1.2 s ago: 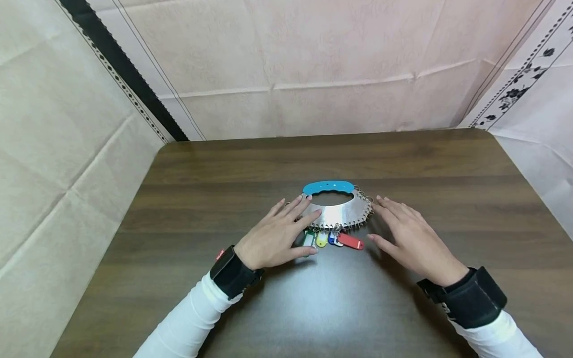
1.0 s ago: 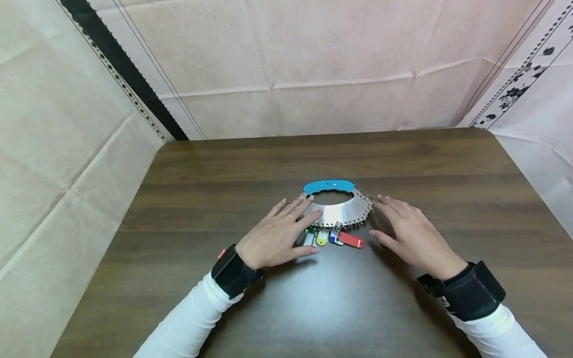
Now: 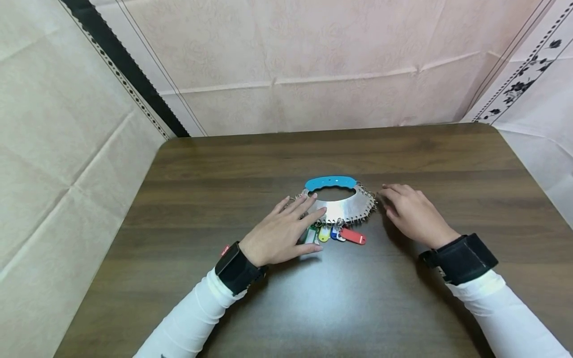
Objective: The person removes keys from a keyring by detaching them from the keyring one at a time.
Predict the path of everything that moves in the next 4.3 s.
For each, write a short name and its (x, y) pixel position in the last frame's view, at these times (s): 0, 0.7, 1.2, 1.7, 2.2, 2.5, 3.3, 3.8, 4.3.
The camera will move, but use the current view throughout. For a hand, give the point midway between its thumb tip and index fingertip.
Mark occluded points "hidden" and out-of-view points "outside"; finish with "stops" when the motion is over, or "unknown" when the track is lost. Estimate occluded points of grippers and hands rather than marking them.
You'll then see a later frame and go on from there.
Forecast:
right hand: (380, 200) (375, 197) (372, 197) (370, 197) (369, 196) (370, 196) (372, 195) (376, 193) (377, 187)

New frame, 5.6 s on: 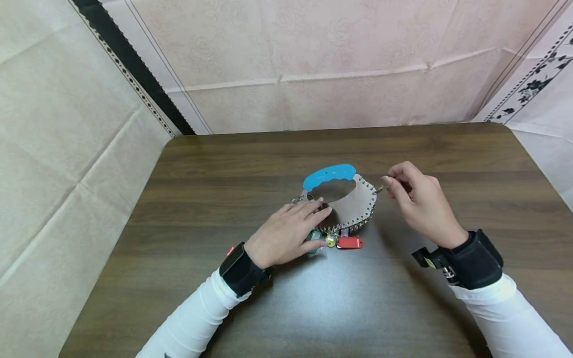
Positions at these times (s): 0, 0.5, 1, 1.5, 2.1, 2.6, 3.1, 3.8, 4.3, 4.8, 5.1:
metal key organizer with blue handle, rings and tagged keys: (345, 209) (344, 209) (343, 209) (336, 217) (336, 218) (333, 217) (328, 211) (329, 205) (326, 200) (314, 195) (313, 194)
left hand: (327, 227) (328, 219) (335, 210) (348, 194) (347, 195) (342, 190) (333, 178) (329, 162) (320, 151) (304, 143) (302, 141)
right hand: (385, 181) (379, 181) (371, 186) (359, 192) (355, 198) (356, 203) (350, 207) (351, 205) (348, 207) (340, 217) (333, 224)

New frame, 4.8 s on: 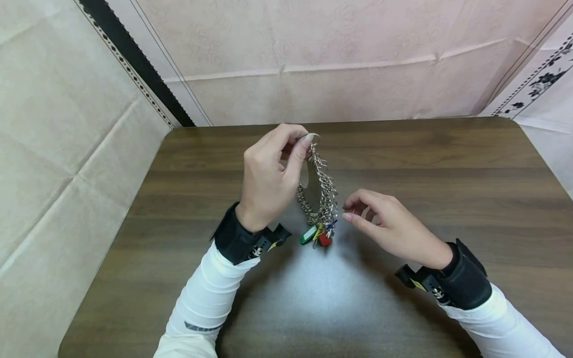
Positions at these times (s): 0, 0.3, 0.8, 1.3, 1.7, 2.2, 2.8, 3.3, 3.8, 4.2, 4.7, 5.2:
metal key organizer with blue handle, rings and tagged keys: (317, 192) (316, 191) (314, 191) (313, 190) (314, 189) (313, 188) (310, 188) (307, 186) (307, 186) (308, 185) (313, 187) (334, 196)
right hand: (342, 214) (335, 221) (328, 227) (332, 228) (338, 226) (329, 226) (330, 225) (336, 219) (343, 217) (348, 218) (351, 208) (366, 199)

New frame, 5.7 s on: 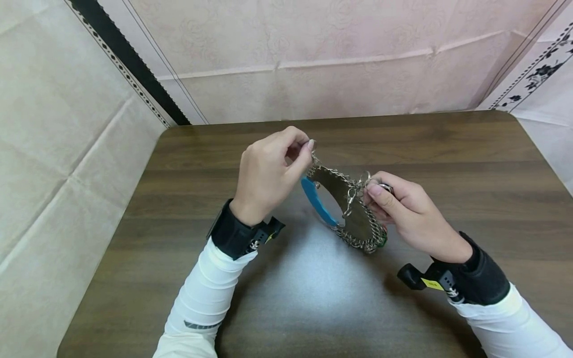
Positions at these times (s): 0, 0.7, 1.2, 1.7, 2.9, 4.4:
metal key organizer with blue handle, rings and tagged keys: (345, 202) (347, 206) (347, 209) (349, 217) (350, 224) (353, 226)
left hand: (307, 144) (311, 154) (315, 154) (342, 171) (345, 181) (347, 197)
right hand: (367, 197) (370, 198) (367, 202) (363, 205) (361, 203) (355, 200)

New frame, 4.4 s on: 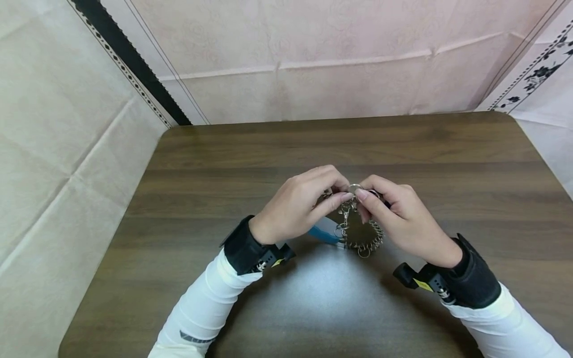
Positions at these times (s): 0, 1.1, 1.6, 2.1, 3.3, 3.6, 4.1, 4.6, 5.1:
left hand: (346, 196) (348, 193) (354, 193) (349, 185) (353, 186) (352, 188) (348, 187) stops

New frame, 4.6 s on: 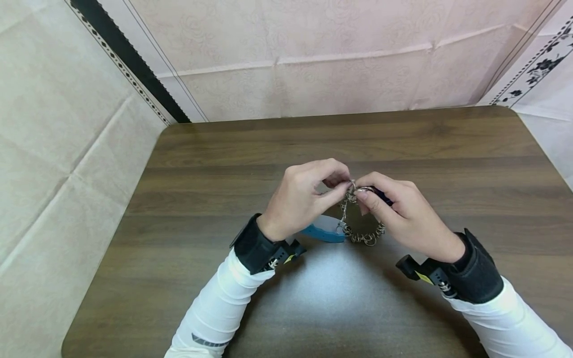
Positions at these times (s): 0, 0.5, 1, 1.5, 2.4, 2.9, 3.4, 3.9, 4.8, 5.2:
left hand: (348, 182) (347, 181) (350, 184) (351, 188) (354, 188) (360, 184) (360, 184) (356, 184) (355, 184) (360, 188)
right hand: (354, 195) (357, 194) (359, 191) (362, 193) (365, 194) (366, 194) (366, 183) (365, 177) (361, 189) (361, 192)

